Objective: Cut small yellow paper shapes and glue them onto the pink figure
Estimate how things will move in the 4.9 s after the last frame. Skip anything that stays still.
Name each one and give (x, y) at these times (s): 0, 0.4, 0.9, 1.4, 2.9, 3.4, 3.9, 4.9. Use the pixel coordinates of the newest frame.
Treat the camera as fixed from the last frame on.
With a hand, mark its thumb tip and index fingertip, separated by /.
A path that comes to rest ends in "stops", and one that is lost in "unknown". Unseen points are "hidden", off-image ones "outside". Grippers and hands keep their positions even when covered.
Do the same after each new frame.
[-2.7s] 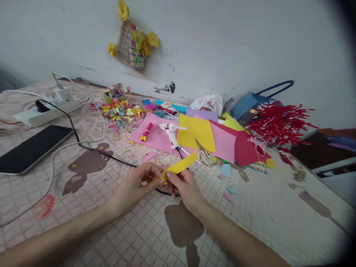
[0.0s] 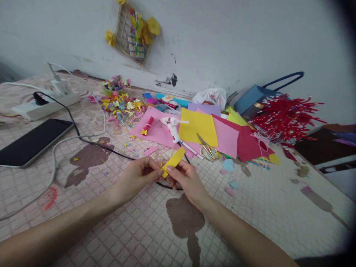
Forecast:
yellow paper strip: (174, 161) (174, 159) (172, 160) (172, 159) (168, 160) (167, 159) (166, 156) (164, 155)
left hand: (164, 171)/(158, 174) (166, 176)/(165, 177) (167, 176)/(160, 172) (168, 176)/(164, 169) (169, 177)/(165, 180) (164, 168)/(161, 173) (161, 171)/(162, 167) (159, 171)/(163, 170)
right hand: (167, 167)/(167, 171) (169, 167)/(169, 171) (167, 169)/(167, 172) (166, 169)/(170, 174) (167, 170)/(172, 176) (169, 169)/(177, 164) (170, 171)/(169, 170) (171, 171)/(166, 170)

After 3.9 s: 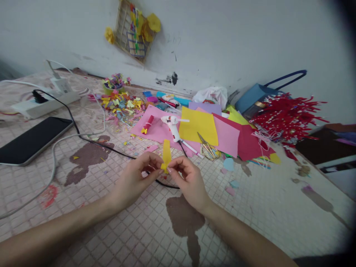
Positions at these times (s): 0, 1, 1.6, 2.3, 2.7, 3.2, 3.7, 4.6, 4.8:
yellow paper strip: (166, 155) (164, 154) (163, 153) (158, 153) (159, 153) (158, 154) (159, 155) (164, 162) (163, 162)

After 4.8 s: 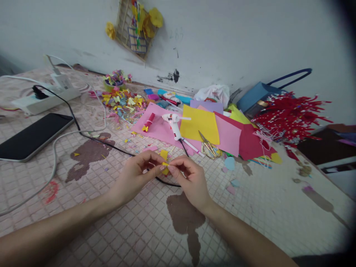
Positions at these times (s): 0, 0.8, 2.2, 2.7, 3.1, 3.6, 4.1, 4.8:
yellow paper strip: (165, 160) (166, 165) (168, 165) (168, 164) (171, 161) (170, 170) stops
left hand: (165, 167)/(165, 165) (166, 167)/(164, 168) (165, 164)/(166, 172) (164, 164)/(164, 165) (164, 162)/(161, 175) (166, 169)/(163, 177) stops
right hand: (171, 167)/(169, 168) (173, 166)/(170, 170) (174, 167)/(172, 172) (174, 168)/(171, 169) (172, 175)/(162, 174) (174, 166)/(167, 160) (174, 166)/(173, 166) (174, 166)/(173, 166)

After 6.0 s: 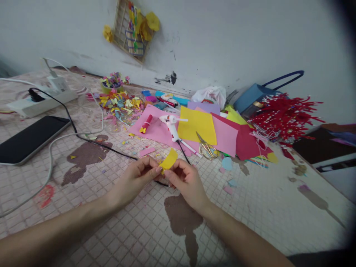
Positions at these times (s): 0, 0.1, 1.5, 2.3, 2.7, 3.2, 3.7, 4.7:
yellow paper strip: (169, 160) (168, 160) (162, 150) (156, 146) (157, 146) (157, 149) stops
gold-handled scissors: (205, 147) (205, 147) (220, 136) (181, 172) (178, 172) (172, 171) (170, 174) (169, 175)
left hand: (164, 169)/(161, 174) (164, 169)/(161, 174) (157, 157)/(154, 157) (152, 153)/(151, 154) (152, 151)/(150, 149) (153, 154)/(152, 157) (155, 155)/(153, 157) (155, 156)/(153, 159)
right hand: (167, 171)/(171, 176) (167, 172)/(171, 177) (211, 142)/(214, 140) (178, 181)/(188, 186) (176, 178)/(179, 187) (171, 176)/(171, 187) (169, 179)/(169, 189) (169, 177)/(171, 190)

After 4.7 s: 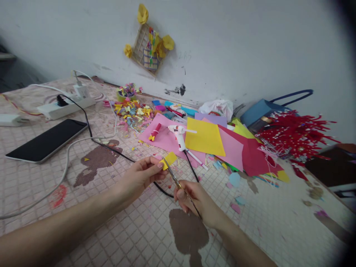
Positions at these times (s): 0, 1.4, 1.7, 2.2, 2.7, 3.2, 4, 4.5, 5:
yellow paper strip: (169, 159) (179, 167) (179, 165) (179, 164) (178, 170) stops
gold-handled scissors: (180, 186) (187, 177) (185, 176) (185, 175) (180, 186) (178, 188) (176, 187) stops
small folded yellow paper piece: hidden (173, 181) (174, 180) (174, 181) (160, 156) (160, 155) (163, 165) stops
left hand: (165, 166)/(163, 168) (173, 179)/(171, 183) (173, 178)/(172, 183) (174, 180)/(171, 184) (159, 158)/(158, 158) (159, 156)/(157, 158) (163, 161)/(162, 166) (165, 165)/(161, 167) (165, 165)/(161, 167)
right hand: (178, 189)/(177, 202) (176, 184)/(178, 189) (178, 183)/(180, 190) (177, 183)/(178, 191) (190, 177)/(175, 211) (189, 176)/(173, 213) (187, 178)/(168, 210) (179, 185)/(169, 208) (176, 187)/(174, 208)

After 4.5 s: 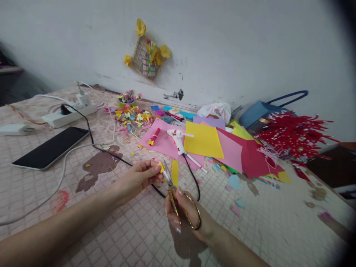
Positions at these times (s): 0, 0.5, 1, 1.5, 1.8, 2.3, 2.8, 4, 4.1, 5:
gold-handled scissors: (174, 193) (174, 193) (174, 194) (174, 194) (174, 193) (190, 174) (183, 164) (175, 158) stops
left hand: (163, 169)/(160, 171) (163, 169)/(160, 171) (162, 168)/(159, 171) (163, 169)/(159, 170) (162, 168)/(159, 170) (161, 164)/(157, 167) (158, 162)/(155, 165) (160, 164)/(156, 166) stops
right hand: (177, 188)/(167, 212) (174, 191)/(173, 212) (175, 191)/(173, 212) (175, 191)/(174, 214) (175, 192)/(174, 215) (179, 185)/(186, 191) (182, 172)/(182, 173) (179, 162)/(176, 160) stops

